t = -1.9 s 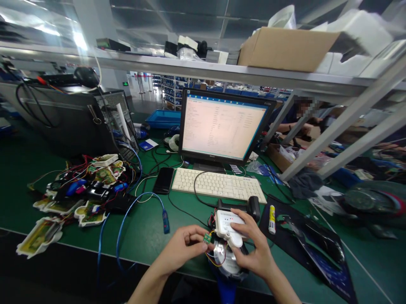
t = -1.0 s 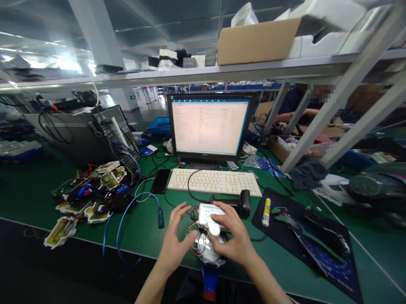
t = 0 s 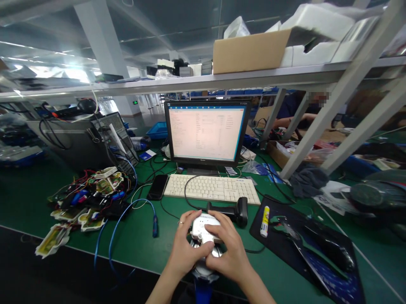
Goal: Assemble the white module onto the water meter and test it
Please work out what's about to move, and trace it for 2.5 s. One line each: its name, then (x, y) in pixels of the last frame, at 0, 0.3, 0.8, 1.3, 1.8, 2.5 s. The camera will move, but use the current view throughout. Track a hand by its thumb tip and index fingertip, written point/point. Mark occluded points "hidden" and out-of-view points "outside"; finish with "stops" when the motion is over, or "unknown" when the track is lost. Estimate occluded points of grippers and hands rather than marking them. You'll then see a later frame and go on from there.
blue USB cable: (122, 214) (122, 214) (122, 214) (121, 214) (163, 183) (185, 188)
left hand: (207, 243)/(202, 214) (209, 245)/(203, 215) (212, 249)/(205, 216) (161, 219)/(157, 215) (178, 210)/(177, 198) (200, 215)/(199, 202)

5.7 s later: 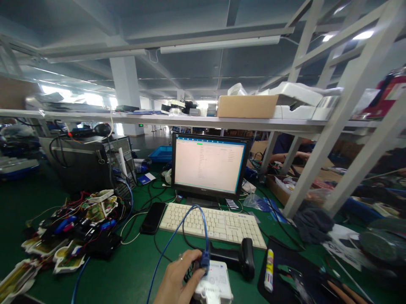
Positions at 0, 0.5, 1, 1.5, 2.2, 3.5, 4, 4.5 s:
left hand: (200, 270)/(204, 257) (199, 267)/(201, 253) (200, 264)/(201, 250) (202, 262)/(203, 248) (201, 266)/(201, 251) stops

